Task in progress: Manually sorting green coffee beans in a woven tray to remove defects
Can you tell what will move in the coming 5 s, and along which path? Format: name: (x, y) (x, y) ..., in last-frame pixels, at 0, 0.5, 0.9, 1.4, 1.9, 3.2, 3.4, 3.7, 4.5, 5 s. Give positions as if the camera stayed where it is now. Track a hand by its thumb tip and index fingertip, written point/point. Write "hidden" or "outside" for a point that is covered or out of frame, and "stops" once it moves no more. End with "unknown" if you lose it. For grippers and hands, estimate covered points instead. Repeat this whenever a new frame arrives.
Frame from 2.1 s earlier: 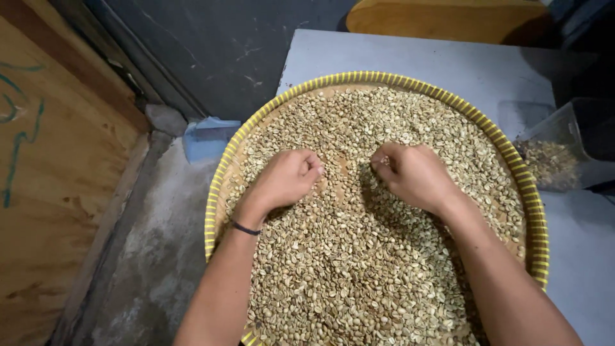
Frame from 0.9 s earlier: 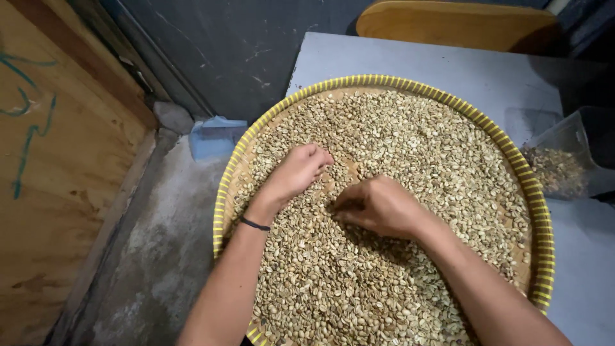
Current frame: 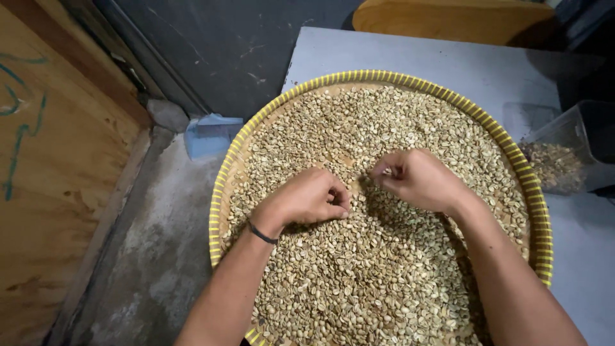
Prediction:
handful of defective coffee beans: hidden hidden (327, 185) hidden hidden hidden hidden (328, 173) (339, 181) (352, 194)
left hand: (345, 217)/(342, 217) (343, 172)/(346, 179) (340, 171)/(344, 173) (353, 206)/(354, 207) (336, 155)/(344, 166) (343, 194)/(342, 200) (344, 171)/(348, 174) (339, 157)/(341, 156) (331, 151)/(346, 160) (347, 167)/(352, 178)
right hand: (382, 185)/(371, 185) (373, 203)/(367, 202) (382, 165)/(379, 175) (381, 165)/(384, 173) (366, 183)/(360, 179) (391, 154)/(389, 155) (391, 161)/(385, 158) (373, 210)/(367, 207) (365, 203)/(375, 200) (364, 183)/(352, 184)

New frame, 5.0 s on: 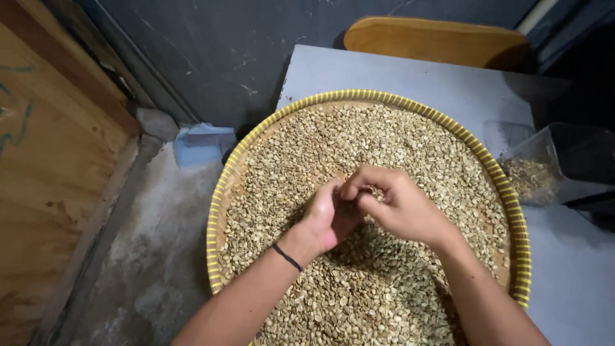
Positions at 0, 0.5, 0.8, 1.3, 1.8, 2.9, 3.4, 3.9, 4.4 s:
pile of green coffee beans: (365, 240) (365, 240) (365, 240) (307, 264) (326, 251) (384, 239) (384, 234) (382, 237) (382, 240)
handful of defective coffee beans: (348, 210) (374, 214) (387, 217) hidden hidden hidden hidden hidden hidden
left hand: (342, 183)/(348, 193) (377, 179)/(382, 166) (400, 177)/(396, 151) (385, 296)/(378, 248) (400, 264)/(402, 228) (355, 218)/(359, 185) (345, 191)/(345, 163) (370, 216)/(363, 182) (343, 217)/(339, 186)
right hand: (360, 200)/(349, 200) (385, 169)/(380, 176) (383, 180)/(376, 186) (438, 161)/(452, 198) (487, 168)/(475, 166) (413, 209)/(390, 177) (395, 206)/(379, 167) (365, 224)/(363, 185) (409, 230)/(415, 192)

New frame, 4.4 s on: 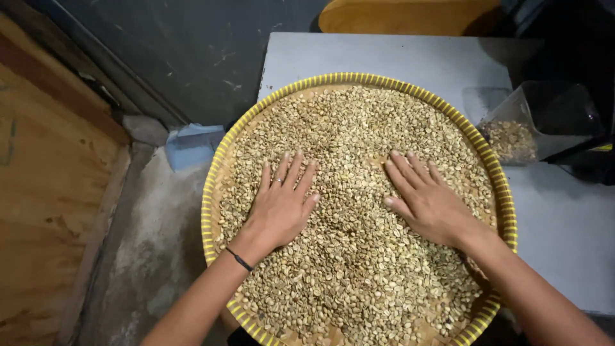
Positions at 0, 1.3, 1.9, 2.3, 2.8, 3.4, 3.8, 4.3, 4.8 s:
left hand: (318, 194)/(313, 166) (338, 212)/(322, 177) (330, 216)/(340, 191) (324, 215)/(326, 180) (339, 200)/(340, 195) (313, 159)/(314, 159) (301, 166)/(311, 160) (302, 202)/(308, 201) (305, 188)/(308, 201)
right hand: (381, 199)/(386, 164) (347, 191)/(337, 163) (353, 217)/(349, 179) (378, 231)/(368, 192) (372, 190)/(371, 188) (358, 199)/(355, 197) (356, 203)/(361, 201) (358, 197)/(360, 193) (354, 179)/(337, 184)

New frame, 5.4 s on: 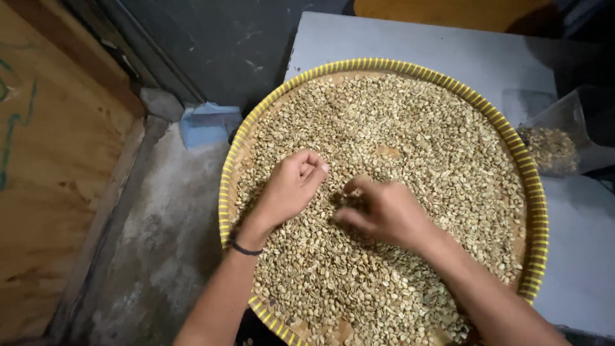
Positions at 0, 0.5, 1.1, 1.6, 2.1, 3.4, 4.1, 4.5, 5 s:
left hand: (325, 169)/(327, 171) (322, 181)/(323, 181) (334, 196)/(338, 191) (349, 181)/(352, 179) (350, 181)/(345, 184) (334, 175)/(341, 174) (333, 169)/(341, 164) (337, 169)/(339, 172) (335, 170)/(329, 173)
right hand: (334, 216)/(343, 202) (392, 169)/(407, 164) (388, 181)/(381, 175) (383, 190)/(380, 183) (383, 170)/(376, 162) (374, 164)/(367, 154) (356, 179)/(350, 173) (371, 168)/(366, 161) (353, 167)/(350, 162)

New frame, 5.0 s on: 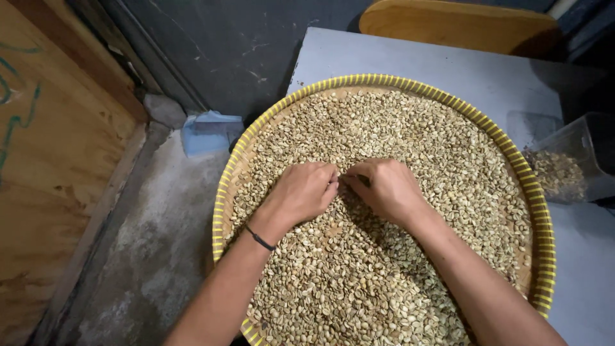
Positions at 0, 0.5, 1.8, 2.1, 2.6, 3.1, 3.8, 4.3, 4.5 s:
left hand: (334, 188)/(327, 191) (333, 185)/(331, 191) (333, 188)/(334, 190) (339, 180)/(335, 184) (344, 178)/(338, 181) (341, 187)/(340, 191) (334, 172)/(338, 172) (348, 198)/(350, 193) (340, 175)/(350, 168)
right hand: (352, 185)/(350, 180) (384, 166)/(383, 174) (363, 200)/(358, 189) (356, 200)/(352, 192) (382, 168)/(383, 163) (363, 196)/(355, 192) (362, 220)/(366, 215) (396, 177)/(395, 174) (378, 214)/(369, 214)

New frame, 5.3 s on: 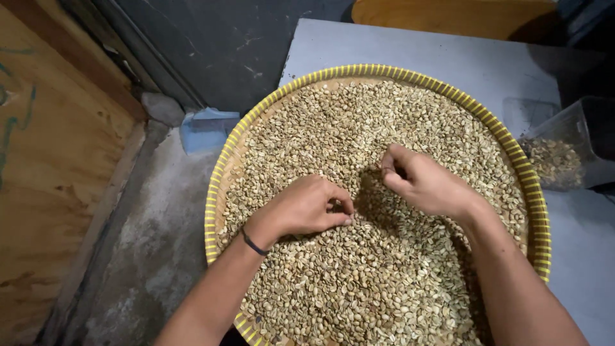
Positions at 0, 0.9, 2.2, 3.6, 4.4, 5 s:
left hand: (348, 217)/(353, 214) (354, 240)/(352, 226) (352, 213)/(354, 209) (353, 209)/(355, 206) (343, 172)/(345, 178) (345, 188)/(348, 186)
right hand: (380, 177)/(384, 178) (382, 203)/(383, 199) (399, 197)/(393, 199) (408, 167)/(407, 176) (377, 209)/(372, 208) (399, 185)/(384, 184)

